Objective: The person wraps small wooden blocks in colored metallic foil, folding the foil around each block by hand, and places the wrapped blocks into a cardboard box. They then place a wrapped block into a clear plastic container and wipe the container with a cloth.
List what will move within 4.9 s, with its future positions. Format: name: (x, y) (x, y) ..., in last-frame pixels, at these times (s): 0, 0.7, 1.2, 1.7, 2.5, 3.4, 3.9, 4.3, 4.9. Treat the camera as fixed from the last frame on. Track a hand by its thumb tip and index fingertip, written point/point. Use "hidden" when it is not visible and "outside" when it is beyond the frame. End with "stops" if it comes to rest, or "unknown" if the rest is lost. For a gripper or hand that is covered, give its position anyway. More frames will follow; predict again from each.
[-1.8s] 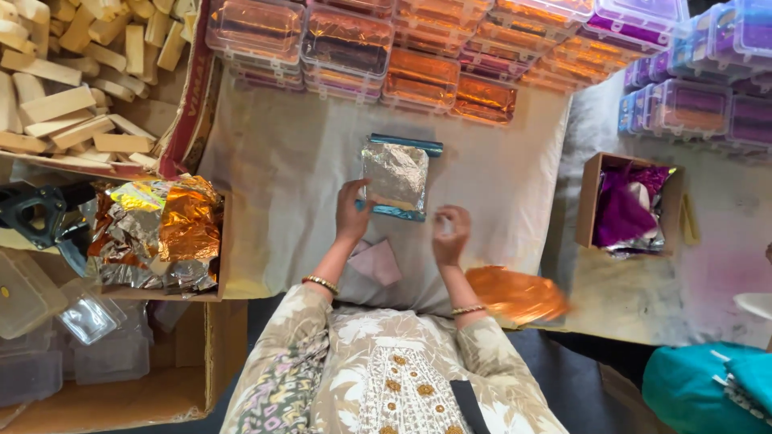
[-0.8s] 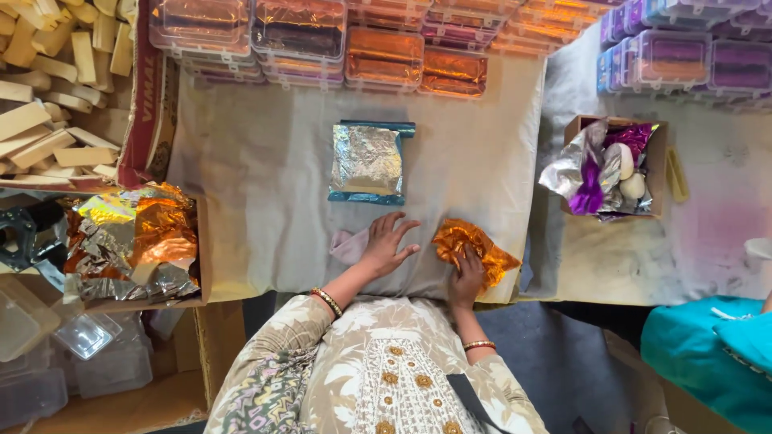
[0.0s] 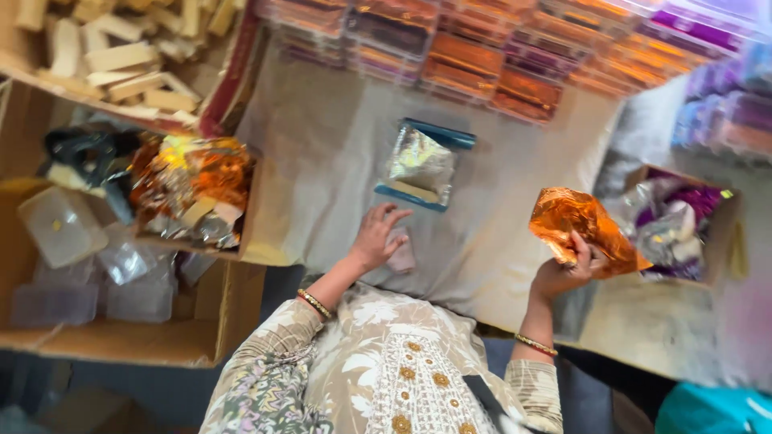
orange foil sheet: (584, 231) (224, 176) (218, 190) (234, 183) (211, 185) stops
pale wooden block: (198, 211) (183, 209) hidden hidden (223, 184) stops
left hand: (405, 239)/(407, 211) (180, 226)/(177, 210) (189, 230)/(187, 216) (224, 196)/(218, 186) (404, 209)/(415, 187) (405, 194)/(408, 187) (405, 191)/(407, 187) (406, 191)/(407, 187) (400, 205)/(405, 188)
right hand: (566, 245)/(574, 232) (267, 205)/(252, 196) (240, 229)/(227, 194) (303, 212)/(289, 202) (429, 214)/(439, 195) (444, 195)/(448, 189) (439, 197)/(444, 198) (422, 211)/(422, 196) (426, 209)/(424, 194)

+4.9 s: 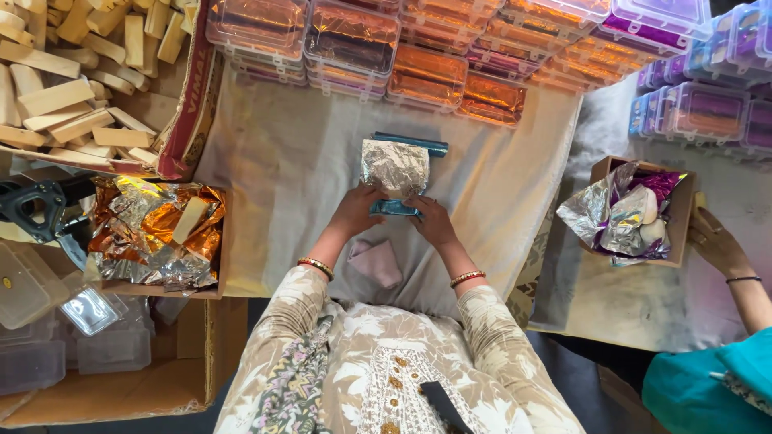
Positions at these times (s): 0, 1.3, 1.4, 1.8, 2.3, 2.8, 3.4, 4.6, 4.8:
left hand: (382, 217)/(385, 200) (386, 217)/(399, 204) (384, 214)/(397, 200) (382, 202)/(397, 189) (375, 213)/(395, 185) (362, 197)/(370, 177) (392, 217)/(405, 199) stops
right hand: (408, 217)/(405, 202) (410, 219)/(409, 199) (410, 220)/(409, 198) (413, 210)/(408, 188) (409, 218)/(409, 192) (412, 219)/(411, 195) (412, 220)/(412, 196) (408, 200)/(408, 178) (409, 206)/(406, 195)

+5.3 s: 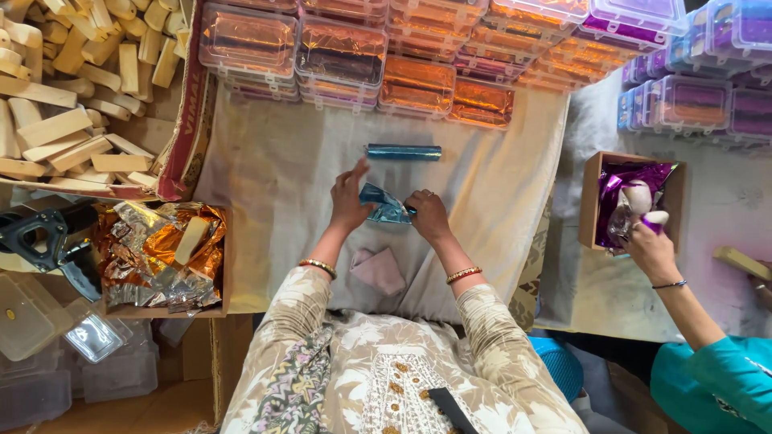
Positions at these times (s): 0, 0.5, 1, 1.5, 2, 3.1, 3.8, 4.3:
blue and silver foil sheet: (386, 206) (389, 213) (398, 214) (402, 211) (402, 211) (397, 197) stops
left hand: (374, 206)/(364, 160) (363, 217)/(377, 205) (388, 217)/(396, 213) (387, 216)/(393, 216) (388, 217)/(391, 216) (374, 199)/(378, 199) (368, 199)/(378, 195) (375, 194)/(372, 181)
right hand: (410, 210)/(405, 206) (406, 211)/(409, 208) (414, 215)/(407, 208) (412, 226)/(409, 222) (412, 223)/(412, 212) (413, 197)/(412, 195) (412, 208)/(414, 193) (416, 199)/(416, 190)

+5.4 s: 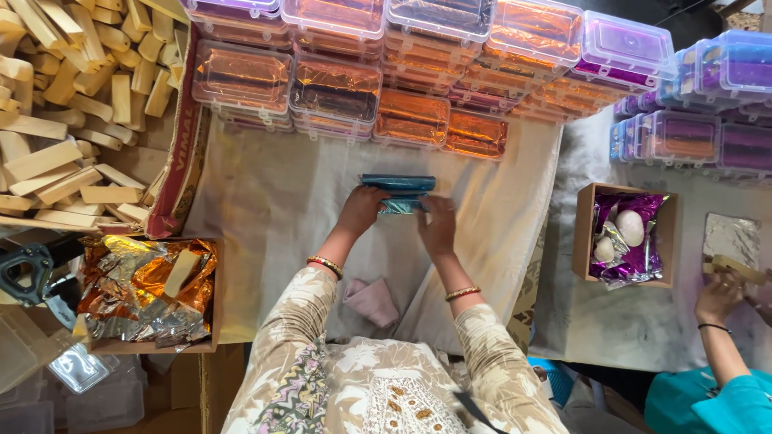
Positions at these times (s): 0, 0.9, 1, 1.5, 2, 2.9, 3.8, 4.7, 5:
rolled blue foil sheet: (398, 183) (398, 183) (398, 183) (398, 183) (404, 152) (402, 151) (406, 169) (378, 244) (381, 259)
left hand: (385, 207)/(388, 199) (367, 225)/(373, 207) (361, 231)/(365, 211) (344, 209)/(348, 185) (377, 162)/(360, 142) (389, 171)/(372, 152) (375, 185)/(380, 173) (358, 258)/(349, 248) (361, 266)/(355, 258)
right hand: (418, 209)/(421, 197) (421, 216)/(414, 197) (420, 218)/(414, 196) (426, 227)/(422, 210) (431, 173)/(447, 155) (425, 170)/(434, 163) (443, 184)/(456, 168) (527, 331)/(534, 338) (536, 327)/(545, 324)

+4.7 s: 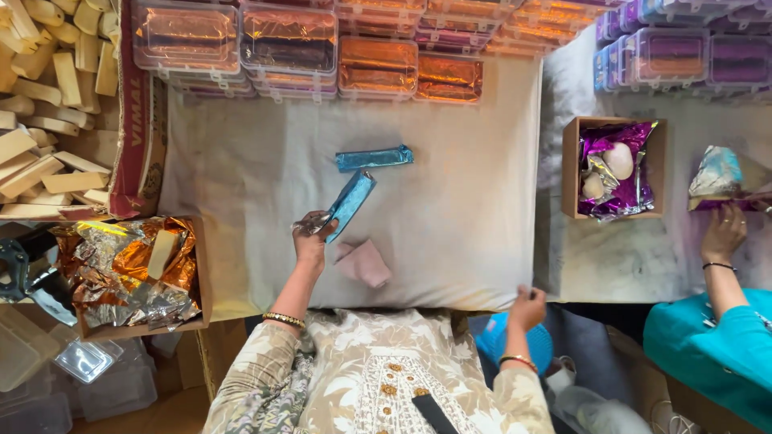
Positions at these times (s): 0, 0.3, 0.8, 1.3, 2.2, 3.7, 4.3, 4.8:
rolled blue foil sheet: (349, 205) (355, 219) (381, 218) (381, 214) (378, 212) (376, 204) (377, 201) (370, 199)
left hand: (338, 225)/(328, 216) (343, 234)/(336, 226) (363, 223)/(361, 211) (357, 219)/(362, 214) (355, 217)/(359, 211) (365, 222)/(362, 183) (365, 200)/(358, 192) (355, 202)/(340, 183)
right hand: (520, 284)/(527, 290) (528, 279)/(537, 275) (404, 220)/(390, 207) (394, 199)/(395, 187) (410, 152)/(405, 138) (381, 221)/(382, 212) (380, 231)/(376, 214) (380, 232)/(376, 217)

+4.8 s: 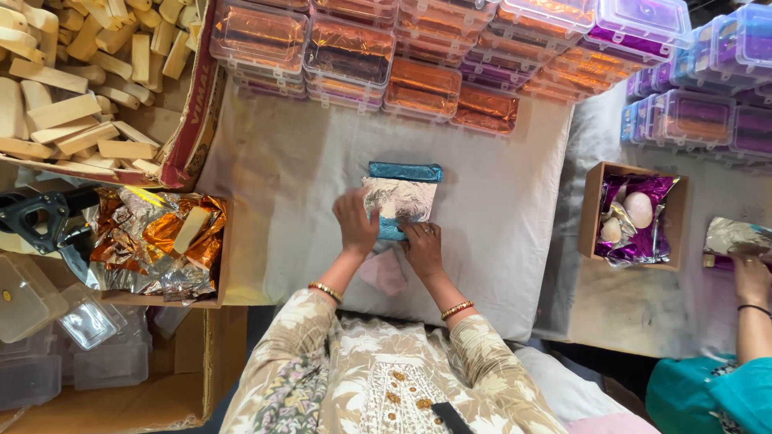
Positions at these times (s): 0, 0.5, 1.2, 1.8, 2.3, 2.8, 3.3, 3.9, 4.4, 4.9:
left hand: (383, 208)/(372, 188) (382, 238)/(396, 221) (383, 224)/(388, 209) (385, 216)/(388, 209) (381, 227)/(384, 211) (374, 218)/(386, 204) (386, 205)/(391, 196) (385, 208)/(389, 210) (388, 228)/(393, 215) (379, 225)/(387, 209)
right hand: (401, 242)/(400, 226) (401, 240)/(400, 217) (407, 234)/(408, 216) (408, 222)/(411, 210) (406, 217)/(412, 202) (405, 230)/(410, 209) (407, 228)/(409, 212) (406, 229)/(408, 211) (408, 228)/(416, 194) (408, 222)/(412, 206)

